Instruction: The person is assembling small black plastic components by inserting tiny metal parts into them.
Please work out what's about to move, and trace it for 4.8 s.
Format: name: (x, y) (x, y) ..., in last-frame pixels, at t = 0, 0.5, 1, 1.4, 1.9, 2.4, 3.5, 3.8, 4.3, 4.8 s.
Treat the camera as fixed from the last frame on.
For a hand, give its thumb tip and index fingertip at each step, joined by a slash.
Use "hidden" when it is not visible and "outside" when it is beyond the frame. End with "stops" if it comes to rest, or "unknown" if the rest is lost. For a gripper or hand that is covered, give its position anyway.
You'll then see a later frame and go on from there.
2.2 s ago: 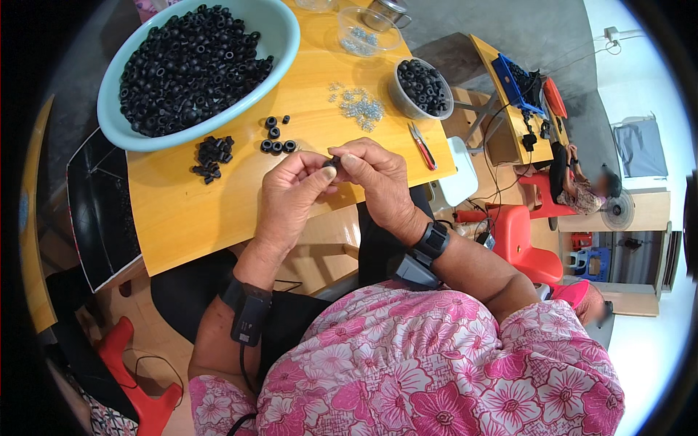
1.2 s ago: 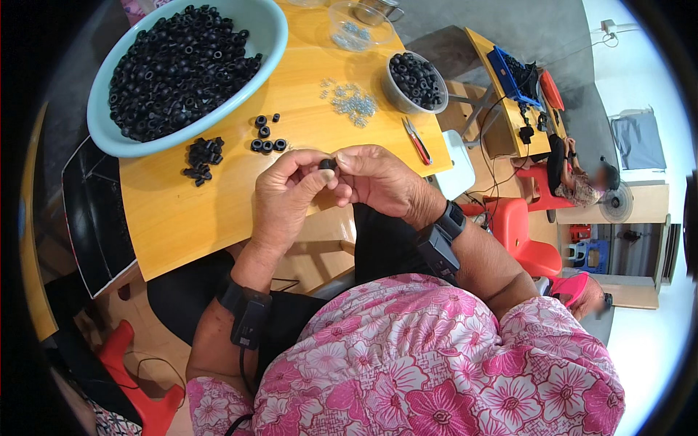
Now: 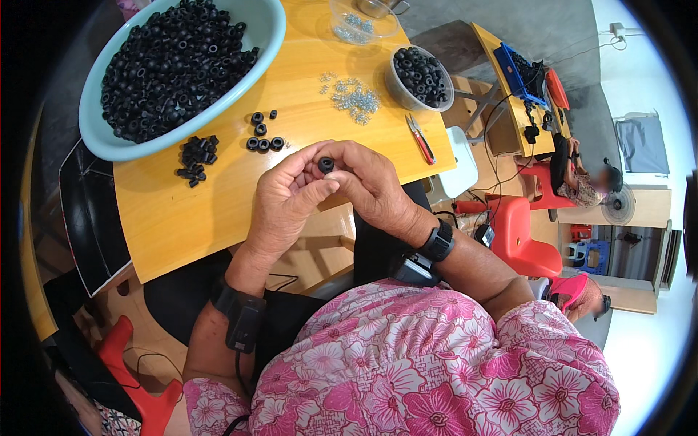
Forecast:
round black plastic cap: (326, 165) (324, 160) (322, 158) (324, 161) (440, 71) hidden hidden hidden hidden hidden
round black plastic cap: (257, 118) (257, 118) (257, 118) (257, 118) (257, 118) (257, 118) (261, 121) (275, 120) (298, 118) (315, 131)
left hand: (338, 182)/(333, 145) (334, 174)/(332, 146) (332, 170)/(329, 146) (333, 171)/(328, 149) (327, 175)/(323, 145) (326, 177)/(333, 155) (335, 189)/(335, 193) (334, 187)/(335, 190) (332, 183)/(331, 184) (319, 167)/(311, 151)
right hand: (329, 179)/(326, 160) (327, 173)/(322, 153) (326, 167)/(320, 156) (327, 171)/(320, 161) (432, 78)/(438, 75) (448, 91)/(447, 84) (276, 132)/(257, 117) (284, 124)/(276, 113) (304, 122)/(294, 112) (320, 141)/(315, 124)

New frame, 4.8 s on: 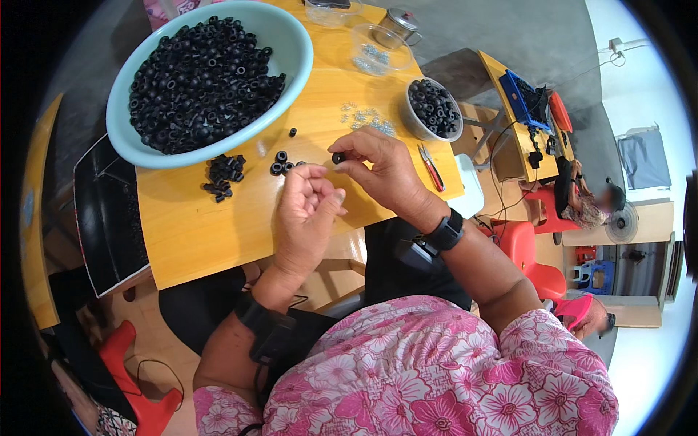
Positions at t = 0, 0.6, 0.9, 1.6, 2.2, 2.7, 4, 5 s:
round black plastic cap: (338, 158) (339, 182) (340, 189) (352, 196) (353, 197) (353, 197) (345, 188) (338, 182)
left hand: (340, 191)/(333, 176) (331, 184)/(337, 177) (338, 192)/(342, 189) (351, 203)/(351, 198) (351, 204)/(352, 198) (351, 205)/(350, 199) (344, 196)/(345, 189) (336, 186)/(338, 182)
right hand: (341, 167)/(337, 151) (341, 195)/(333, 176) (348, 172)/(345, 163) (385, 150)/(380, 143) (367, 137)/(361, 132) (357, 127)/(354, 122) (335, 152)/(338, 147) (346, 177)/(340, 167)

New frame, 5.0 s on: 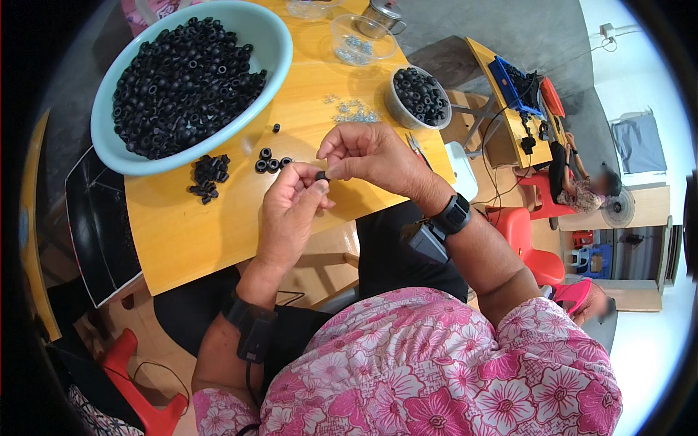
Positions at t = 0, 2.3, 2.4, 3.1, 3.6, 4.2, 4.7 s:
small black plastic insert: (276, 128) (330, 173) (330, 173) (332, 172) (329, 176) (328, 174) (325, 172)

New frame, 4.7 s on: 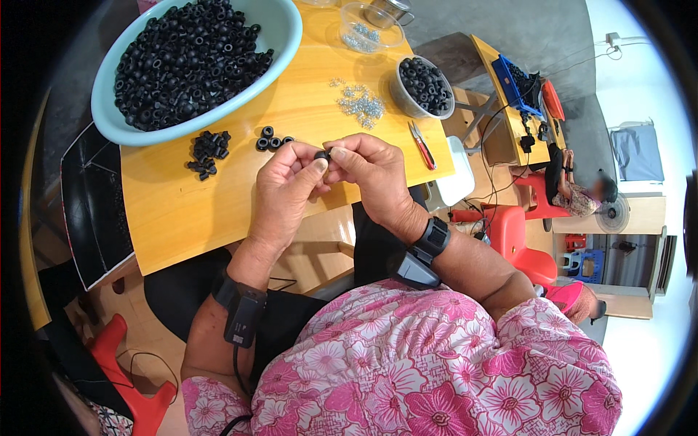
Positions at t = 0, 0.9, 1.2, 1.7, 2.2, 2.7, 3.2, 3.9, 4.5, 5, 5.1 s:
round black plastic cap: (322, 156) (327, 158) (329, 158) (330, 160) (333, 155) (333, 163) (330, 167) (443, 84) hidden hidden hidden
left hand: (323, 160)/(325, 161) (326, 164)/(330, 156) (328, 166)/(331, 154) (330, 169)/(333, 156) (337, 173)/(333, 140) (347, 180)/(340, 146) (341, 180)/(336, 151) (331, 173)/(330, 147) (342, 188)/(352, 180) (345, 198)/(339, 201) (344, 197)/(339, 199)
right hand: (335, 152)/(330, 152) (342, 149)/(330, 155) (347, 151)/(333, 168) (342, 150)/(332, 169) (336, 162)/(330, 165) (342, 176)/(332, 157) (337, 178)/(330, 164) (439, 87)/(443, 85) (413, 107)/(410, 101) (298, 154)/(294, 133) (297, 156)/(293, 134)

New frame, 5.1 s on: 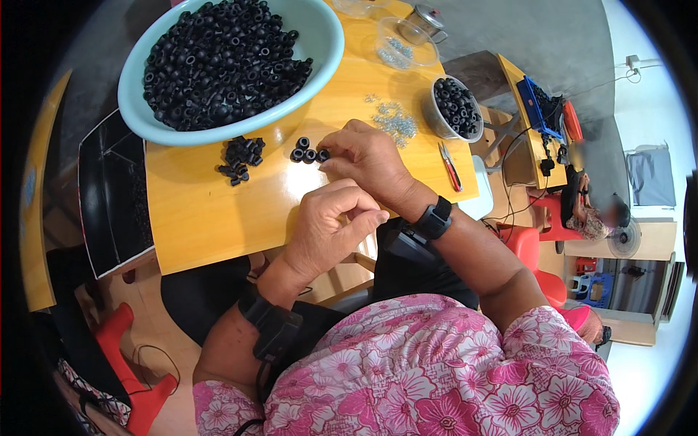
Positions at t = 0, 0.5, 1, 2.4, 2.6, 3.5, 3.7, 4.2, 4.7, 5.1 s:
round black plastic cap: (323, 155) (348, 151) (345, 165) (375, 215) (370, 210) (356, 181) (356, 181) (352, 183) (350, 190) (335, 206)
left hand: (377, 215)/(371, 217) (354, 187)/(345, 180) (340, 176)/(342, 161) (363, 224)/(369, 210) (361, 220)/(367, 206) (358, 189)/(351, 183) (358, 187)/(352, 182) (359, 186)/(352, 182) (354, 195)/(347, 189) (338, 211)/(334, 202)
right hand: (330, 168)/(327, 147) (354, 162)/(352, 144) (351, 175)/(349, 158) (329, 165)/(330, 156) (331, 163)/(331, 155) (372, 171)/(371, 164) (374, 179)/(372, 169) (368, 196)/(366, 183) (369, 193)/(359, 187) (341, 183)/(333, 177)

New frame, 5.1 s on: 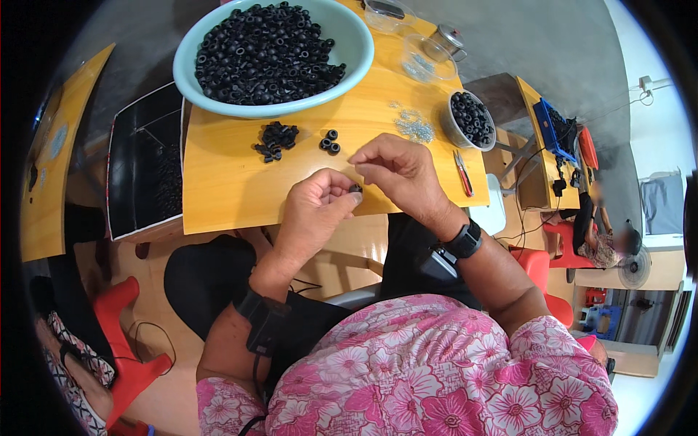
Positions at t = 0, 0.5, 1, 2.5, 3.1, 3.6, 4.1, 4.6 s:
round black plastic cap: (356, 190) (366, 218) (361, 208) (350, 170) stops
small black plastic insert: hidden hidden (303, 147) (359, 164) (359, 165) stops
left hand: (357, 196)/(354, 189) (366, 225)/(362, 219) (361, 217)/(359, 210) (353, 178)/(351, 170) stops
right hand: (363, 170)/(355, 164) (306, 150)/(299, 144) (312, 149)/(306, 141) (365, 166)/(359, 159) (366, 167)/(362, 161) (366, 170)/(361, 161) (363, 171)/(359, 166) (364, 168)/(355, 163)

